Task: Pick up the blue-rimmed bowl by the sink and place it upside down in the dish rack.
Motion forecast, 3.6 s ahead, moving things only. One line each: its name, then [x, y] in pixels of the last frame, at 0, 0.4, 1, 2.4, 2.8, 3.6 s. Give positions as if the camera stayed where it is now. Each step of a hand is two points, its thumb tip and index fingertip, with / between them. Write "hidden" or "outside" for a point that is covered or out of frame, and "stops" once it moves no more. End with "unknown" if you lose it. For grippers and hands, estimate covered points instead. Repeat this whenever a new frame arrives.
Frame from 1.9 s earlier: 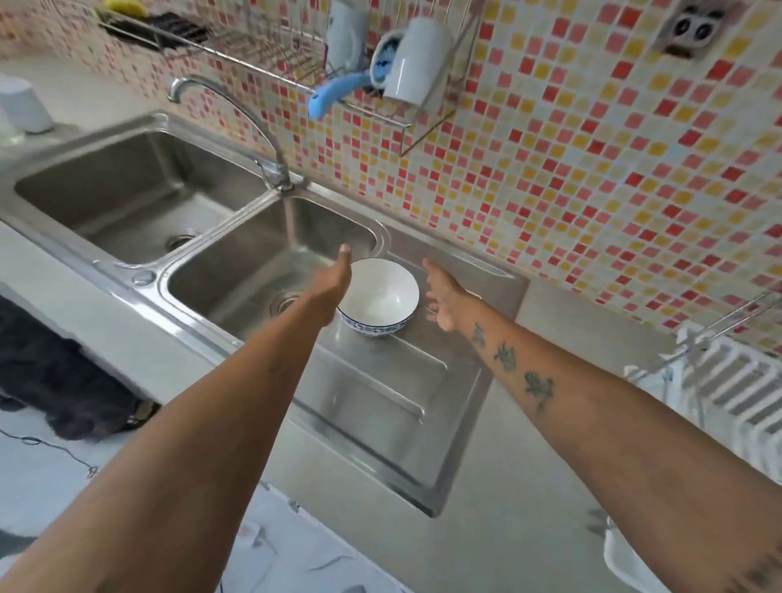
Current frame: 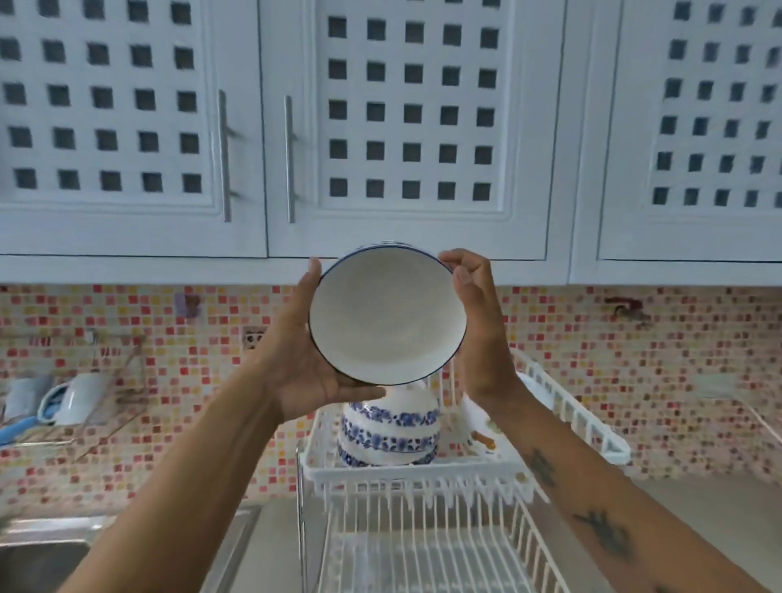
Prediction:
blue-rimmed white bowl with floral pattern: [387, 313] [400, 306] [401, 370] [399, 399] stops
left hand: [318, 269]/[381, 310] [394, 299]/[372, 290] [419, 398]/[370, 332] [384, 341]/[355, 384] [395, 368]/[355, 382] [389, 372]/[340, 389]
right hand: [449, 274]/[431, 263] [438, 273]/[415, 297] [420, 335]/[405, 357] [412, 359]/[410, 375] [413, 373]/[422, 370] [429, 381]/[440, 380]

